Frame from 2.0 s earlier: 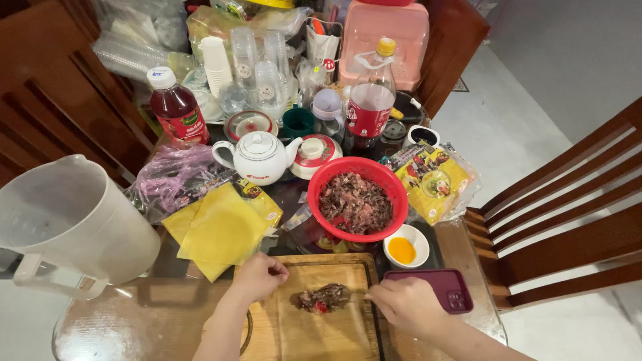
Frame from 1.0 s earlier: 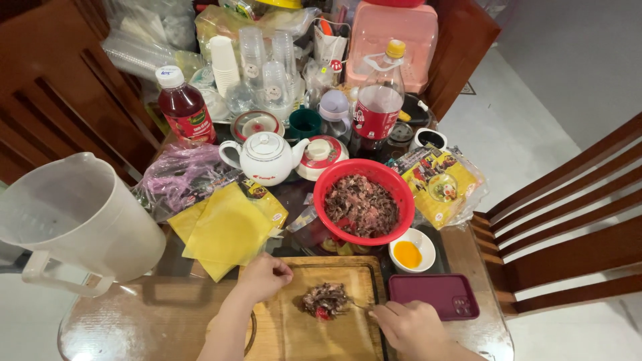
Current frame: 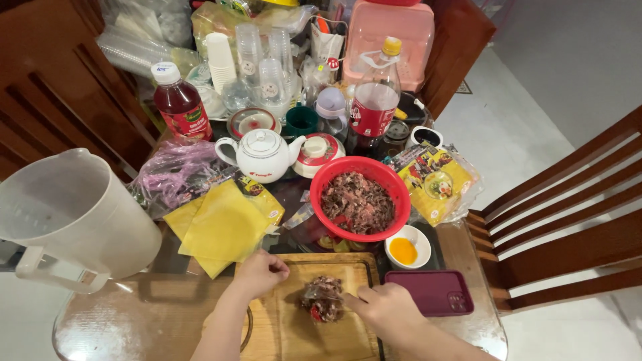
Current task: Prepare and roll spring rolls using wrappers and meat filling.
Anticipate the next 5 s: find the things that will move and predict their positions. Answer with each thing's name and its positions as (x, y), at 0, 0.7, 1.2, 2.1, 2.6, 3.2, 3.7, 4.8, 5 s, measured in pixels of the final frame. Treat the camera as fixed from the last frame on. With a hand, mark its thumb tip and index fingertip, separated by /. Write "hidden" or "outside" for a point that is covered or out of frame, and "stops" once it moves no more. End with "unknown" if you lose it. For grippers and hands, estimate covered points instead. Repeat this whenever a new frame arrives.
metal spoon: (339, 296) (362, 277) (353, 290) (365, 246) (386, 213) (347, 305) (335, 297) (354, 311) (365, 290)
right hand: (363, 310)/(348, 298) (378, 286)/(384, 286) (367, 290)/(374, 291) (396, 257)/(391, 262) (405, 227)/(407, 225) (372, 311)/(373, 307) (364, 309)/(354, 300) (376, 325)/(371, 313) (382, 307)/(377, 297)

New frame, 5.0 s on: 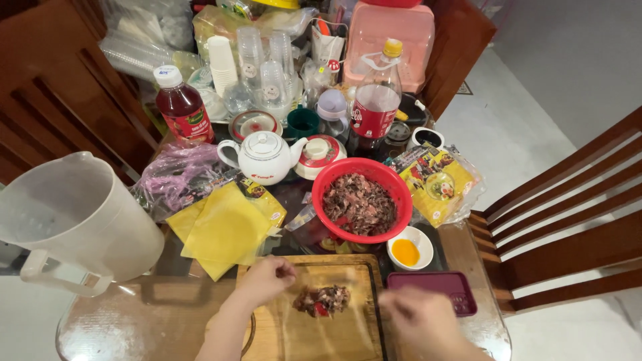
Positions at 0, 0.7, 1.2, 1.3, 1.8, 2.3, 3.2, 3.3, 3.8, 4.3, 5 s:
metal spoon: (365, 291) (382, 215) (390, 215) stops
translucent spring roll wrapper: (325, 311) (324, 315) (324, 318) (325, 319) (325, 320) (322, 319) (332, 321) (335, 321) (329, 321) stops
left hand: (291, 280)/(291, 277) (302, 295)/(303, 294) (298, 324)/(306, 318) (304, 329)/(308, 323) (321, 323)/(319, 294) (308, 321)/(314, 299) (324, 320)/(322, 301) (322, 319)/(324, 298) (353, 343)/(352, 322) (357, 345)/(346, 317) (375, 341)/(357, 315)
right hand: (382, 307)/(377, 297) (392, 226)/(405, 210) (343, 314)/(342, 284) (345, 317)/(343, 283) (333, 316)/(332, 290) (338, 317)/(329, 302) (351, 325)/(342, 300) (353, 314)/(355, 290) (356, 306)/(359, 302) (354, 308)/(353, 303) (368, 308)/(358, 308)

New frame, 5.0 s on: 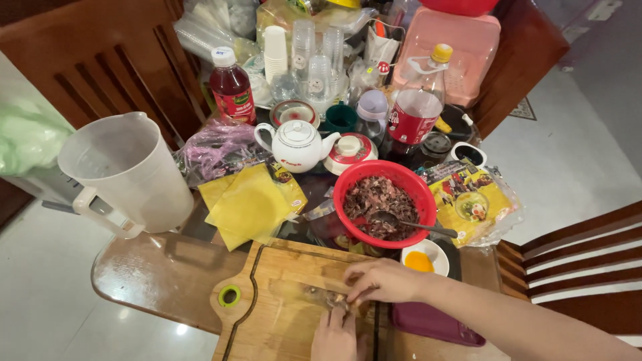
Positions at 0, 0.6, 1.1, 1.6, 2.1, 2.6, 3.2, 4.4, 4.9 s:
translucent spring roll wrapper: (323, 306) (326, 304) (339, 308) (331, 308) (342, 309) (335, 311) (319, 305) stops
left hand: (365, 340)/(352, 310) (355, 321)/(354, 317) (338, 299)/(330, 291) (329, 323)/(321, 292) (335, 311)/(329, 291) (339, 302)/(331, 294) (320, 295)/(342, 276) (308, 291)/(333, 278) (295, 315)/(321, 305)
right hand: (361, 303)/(351, 302) (349, 299)/(349, 300) (344, 294)/(344, 291) (338, 291)/(345, 282) (355, 316)/(367, 292) (349, 298)/(351, 287) (346, 312)/(340, 287) (307, 316)/(316, 319) (311, 330)/(321, 323)

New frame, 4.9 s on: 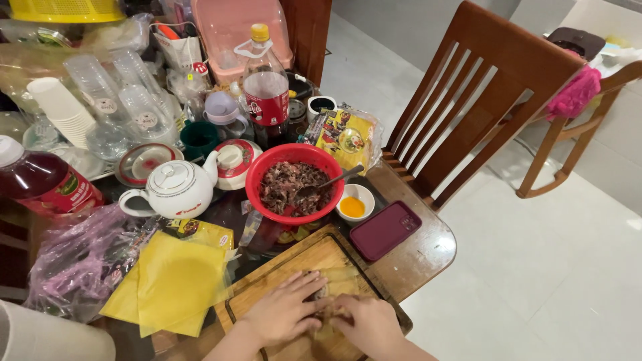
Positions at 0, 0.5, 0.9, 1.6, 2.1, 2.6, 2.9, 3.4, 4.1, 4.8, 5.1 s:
translucent spring roll wrapper: (329, 300) (331, 298) (329, 293) (330, 294) (330, 289) (340, 292) (338, 291) (346, 289) (351, 286) (340, 286) (338, 283)
left hand: (318, 326)/(329, 299) (315, 321)/(327, 293) (318, 345)/(331, 290) (322, 317)/(317, 311) (319, 300)/(324, 276) (319, 301)/(332, 283) (317, 298)/(331, 277) (321, 297)/(332, 283) (343, 302)/(340, 280) (329, 290)/(316, 292) (324, 288)/(309, 288)
right hand: (336, 324)/(338, 311) (336, 339)/(329, 328) (335, 325)/(330, 319) (332, 318)/(333, 313) (331, 301)/(336, 299) (355, 289)/(364, 276) (342, 329)/(336, 304) (346, 262)/(339, 253) (353, 270)/(346, 267) (342, 274)/(333, 264) (344, 274)/(328, 267)

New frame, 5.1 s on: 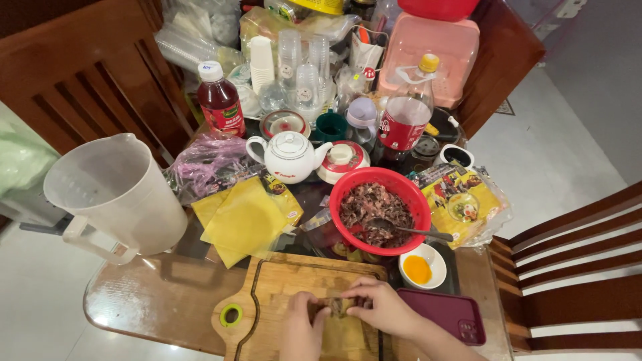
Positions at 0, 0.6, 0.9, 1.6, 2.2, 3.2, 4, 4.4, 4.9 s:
left hand: (326, 310)/(314, 300) (322, 324)/(331, 308) (334, 326)/(333, 304) (323, 321)/(331, 302) (310, 329)/(332, 306) (314, 313)/(343, 302) (308, 314)/(344, 296) (311, 316)/(348, 302) (328, 333)/(347, 307)
right hand: (350, 314)/(341, 297) (360, 317)/(351, 310) (360, 318)/(351, 309) (356, 313)/(352, 305) (349, 334)/(365, 295) (342, 337)/(347, 320) (350, 337)/(351, 325) (348, 345)/(352, 337) (356, 322)/(352, 306)

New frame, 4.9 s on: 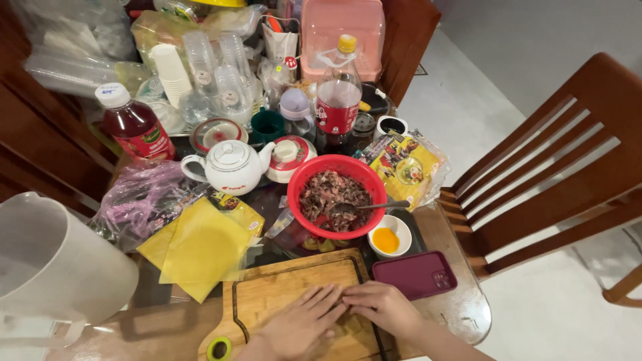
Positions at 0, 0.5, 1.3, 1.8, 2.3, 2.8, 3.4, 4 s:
translucent spring roll wrapper: (345, 312) (329, 306) (325, 307) (328, 307) (331, 307) (326, 314) (320, 311) (321, 312)
left hand: (332, 332)/(342, 301) (299, 316)/(317, 297) (306, 305)/(312, 297) (328, 329)/(330, 319) (319, 308)/(323, 287) (299, 319)/(321, 303) (290, 319)/(310, 301) (308, 317)/(310, 294)
right hand: (355, 312)/(347, 299) (342, 313)/(348, 306) (345, 319)/(338, 302) (344, 320)/(337, 307) (346, 321)/(337, 310) (344, 329)/(332, 315) (341, 326)/(333, 307) (344, 327)/(332, 313)

